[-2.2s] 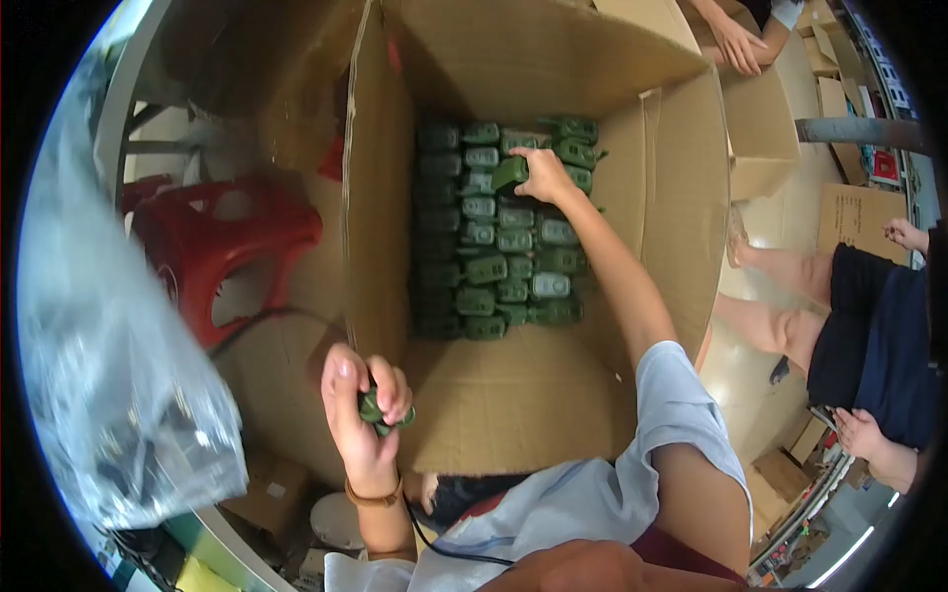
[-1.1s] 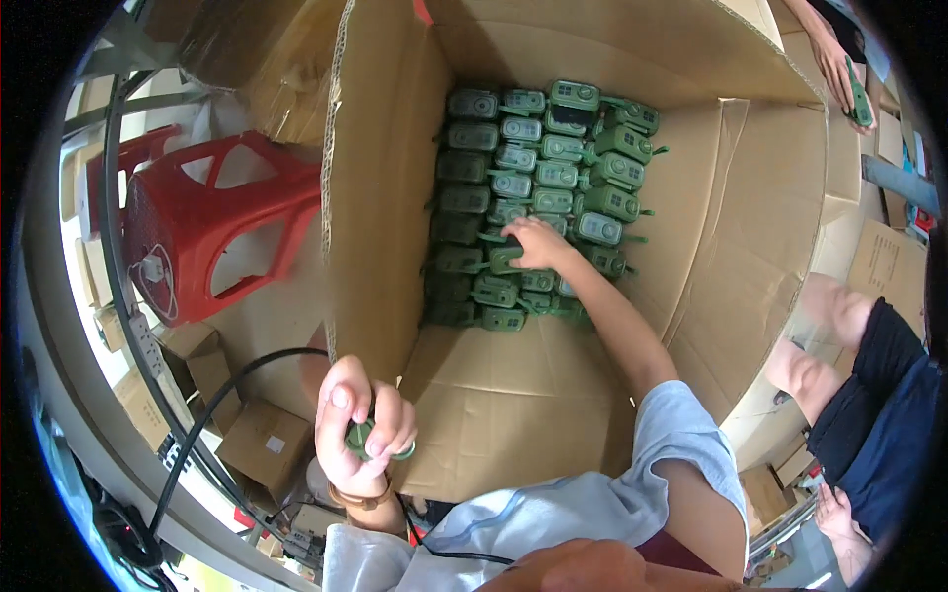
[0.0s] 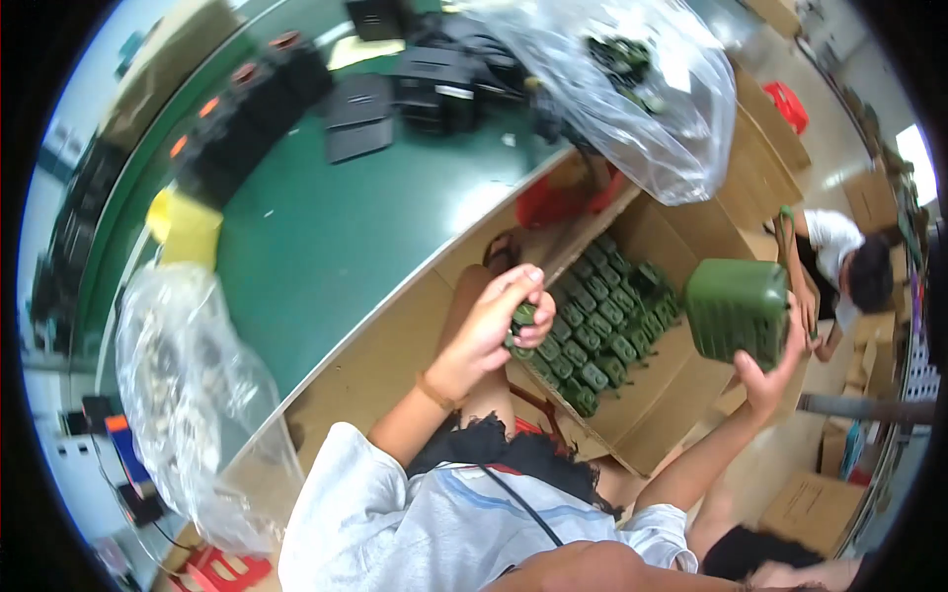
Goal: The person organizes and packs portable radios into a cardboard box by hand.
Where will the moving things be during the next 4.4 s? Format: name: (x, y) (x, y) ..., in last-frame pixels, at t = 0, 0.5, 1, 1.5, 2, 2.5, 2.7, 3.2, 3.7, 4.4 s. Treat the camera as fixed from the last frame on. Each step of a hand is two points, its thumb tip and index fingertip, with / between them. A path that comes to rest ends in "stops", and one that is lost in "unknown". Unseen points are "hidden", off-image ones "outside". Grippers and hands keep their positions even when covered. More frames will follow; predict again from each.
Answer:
green portable radio: (736, 311) (366, 210) (358, 211) (358, 211) (358, 211) (358, 211) (382, 250) (622, 306) (623, 287) (631, 288)
handful of green knobs: (521, 326) (469, 373) (480, 348) (471, 365) (467, 357) (468, 365) (463, 374) (548, 328) (568, 307) (567, 313)
round green knob: hidden hidden hidden (327, 168) (326, 178) (316, 183) hidden hidden hidden hidden
left hand: (535, 272)/(530, 296) (463, 311)/(466, 335) (458, 283)/(471, 304) (460, 308)/(465, 333) (457, 300)/(463, 326) (461, 309)/(463, 332) (448, 316)/(462, 333) (544, 273)/(542, 297) (555, 262)/(557, 281) (553, 266)/(556, 287)
right hand: (735, 353)/(776, 283) (410, 239)/(396, 149) (479, 358)/(473, 336) (345, 186)/(345, 165) (359, 180)/(335, 170) (343, 258)/(313, 127) (418, 301)/(402, 198) (620, 322)/(629, 298) (623, 298)/(632, 281) (515, 359)/(535, 338)

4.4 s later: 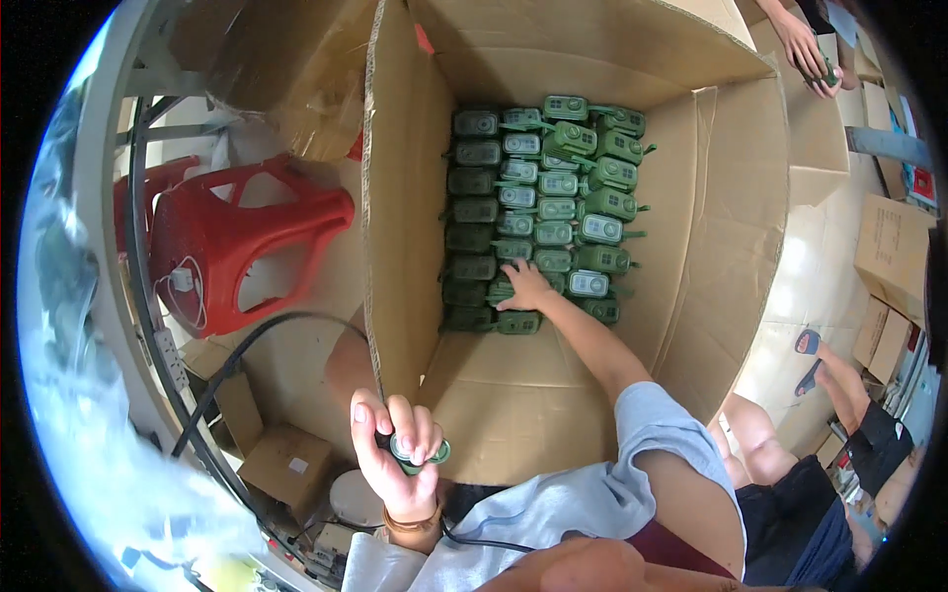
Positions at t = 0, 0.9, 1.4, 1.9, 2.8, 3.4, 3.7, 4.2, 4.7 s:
green portable radio: (505, 292) (487, 494) (222, 571) (220, 560) (220, 560) (220, 560) (220, 560) outside (577, 259)
handful of green knobs: (415, 451) (377, 544) (368, 582) outside outside outside (355, 590) (371, 586) (401, 535)
round green knob: hidden hidden hidden hidden (186, 565) (201, 573) (206, 577) hidden hidden
left hand: (357, 406)/(380, 428) (323, 513)/(348, 528) (316, 558)/(340, 574) (308, 587)/outside (312, 578)/(333, 584) (314, 573)/(336, 579) (309, 571)/(329, 580) (321, 564)/(347, 568) (343, 489)/(383, 502)
right hand: (500, 310)/(507, 265) (544, 495)/(487, 435) (232, 563)/(183, 542) outside (191, 571)/(180, 566) (207, 577)/(199, 579) (207, 580)/(202, 583) (271, 578)/(211, 569) (589, 257)/(585, 226)

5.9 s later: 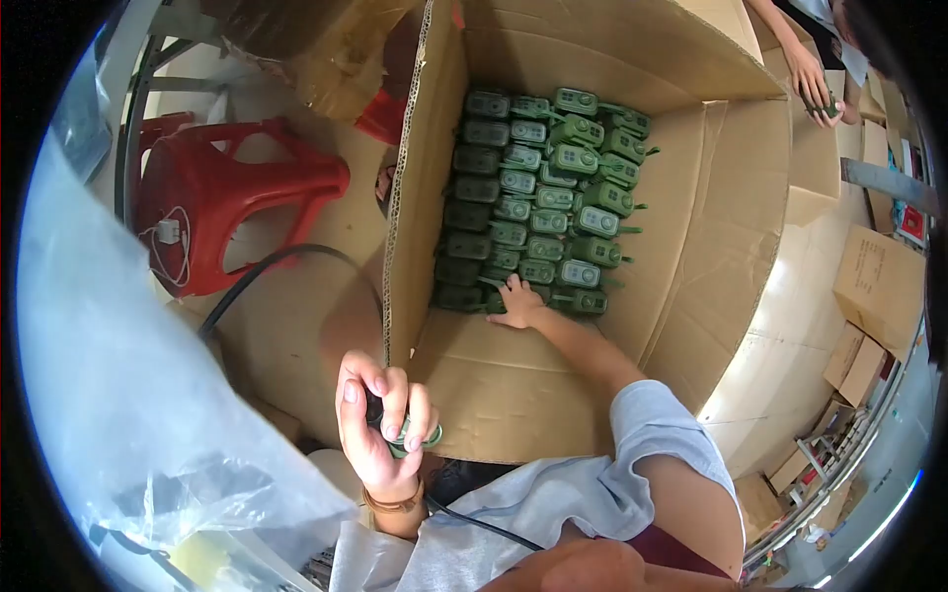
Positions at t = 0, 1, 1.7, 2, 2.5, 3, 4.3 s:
green portable radio: (501, 300) outside (191, 518) (191, 518) (191, 518) (191, 518) (548, 215)
handful of green knobs: (404, 431) (363, 548) (332, 583) (342, 590) (362, 572) (359, 562) (431, 517)
left hand: (345, 378)/(373, 390) (315, 516)/(346, 525) (284, 561)/(313, 574) (303, 586)/(315, 564) (290, 545)/(318, 548) (291, 534)/(321, 537) (373, 470)/(416, 469)
right hand: (493, 321)/(498, 286) outside outside (337, 588)/(319, 591) (178, 567)/(171, 571) (180, 561)/(176, 568) (546, 237)/(545, 198)

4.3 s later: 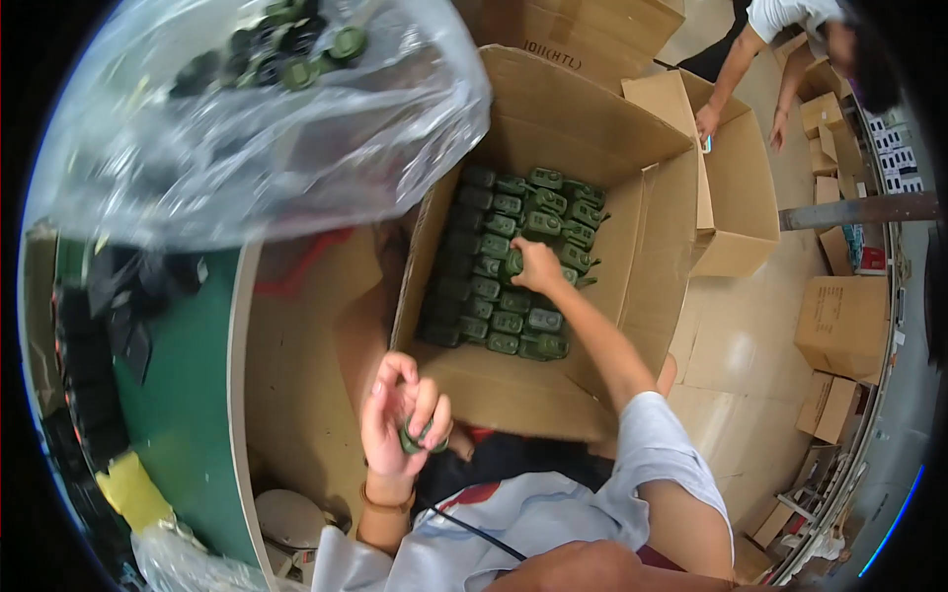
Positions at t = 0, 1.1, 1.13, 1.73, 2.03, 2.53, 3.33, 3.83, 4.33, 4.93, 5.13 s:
green portable radio: (517, 263) hidden hidden (534, 241) stops
green portable radio: (477, 176) (480, 150) (480, 151) (509, 150) (528, 141) outside (158, 503) (158, 499) (166, 474) (154, 464) (154, 461)
handful of green knobs: (419, 437) (441, 320) (439, 321) (445, 319) (432, 363) (362, 504) (337, 542) (330, 536) (323, 535) (322, 539) (327, 542)
left hand: (376, 375)/(412, 383) (416, 298)/(446, 324) (413, 299)/(444, 325) (427, 289)/(450, 321) (411, 314)/(437, 339) (326, 459)/(353, 472) (292, 509)/(320, 515) (294, 502)/(316, 513) (289, 502)/(312, 514) (286, 508)/(312, 517) (290, 511)/(316, 519)
right hand: (515, 280)/(515, 248) (467, 184)/(475, 162) (464, 187)/(473, 165) (494, 181)/(501, 168) (517, 183)/(502, 157) (377, 539)/(284, 442) (178, 479)/(114, 445) (191, 467)/(131, 448) (191, 448)/(134, 455) (172, 457)/(130, 455) (174, 458)/(130, 457)

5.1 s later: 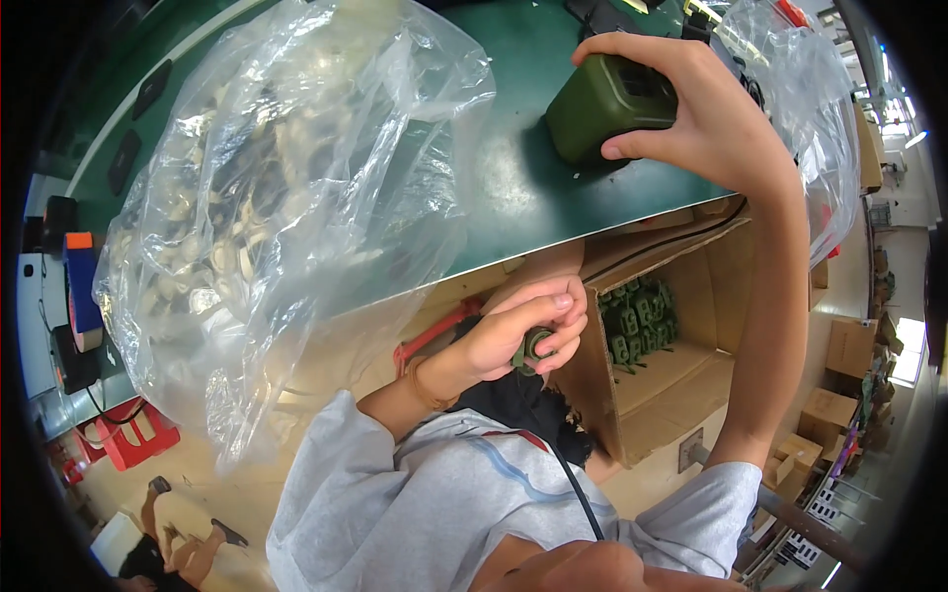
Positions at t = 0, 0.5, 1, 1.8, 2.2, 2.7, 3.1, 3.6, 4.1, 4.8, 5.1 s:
green portable radio: (610, 111) (624, 115) (624, 115) (624, 115) (624, 115) (624, 115) (624, 115) (620, 106) (718, 353) (601, 329) (603, 330)
handful of green knobs: (533, 349) (543, 355) (553, 360) (597, 355) (575, 350) (560, 332) (561, 332) (540, 332) (618, 318) (663, 313) (659, 309)
round green knob: hidden hidden hidden (623, 348) (726, 221) (677, 88) (665, 93) hidden hidden hidden hidden
right hand: (627, 149)/(587, 59) (658, 167)/(658, 47) (652, 170)/(710, 70) (619, 366)/(635, 334) (714, 246)/(736, 203) (692, 109)/(691, 85) (715, 145)/(685, 88) (626, 155)/(650, 113) (702, 365)/(729, 352) (595, 323)/(606, 313) (602, 324)/(612, 316)

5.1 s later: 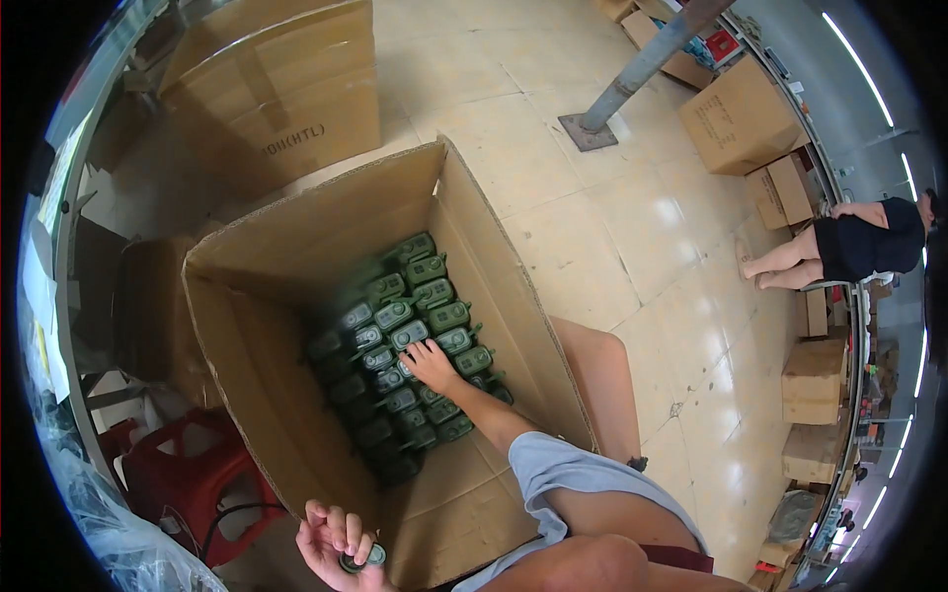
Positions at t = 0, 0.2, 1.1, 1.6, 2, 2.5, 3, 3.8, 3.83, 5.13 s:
handful of green knobs: (361, 558) (366, 558) (373, 585) outside (381, 591) (327, 574) (323, 578) hidden hidden hidden
round green knob: hidden hidden hidden hidden hidden outside (442, 563) (465, 474) (463, 460) (339, 337)
left hand: (300, 522)/(317, 512) (305, 522)/(322, 511) (364, 562)/(358, 542) (418, 589)/(387, 578) (401, 587)/(357, 571) (294, 553)/(293, 543) (289, 558)/(286, 549) (308, 577)/(325, 591) (311, 564)/(322, 568) (302, 517)/(304, 531)
right hand: (415, 364)/(403, 351) (412, 362)/(400, 351) outside outside outside outside unknown

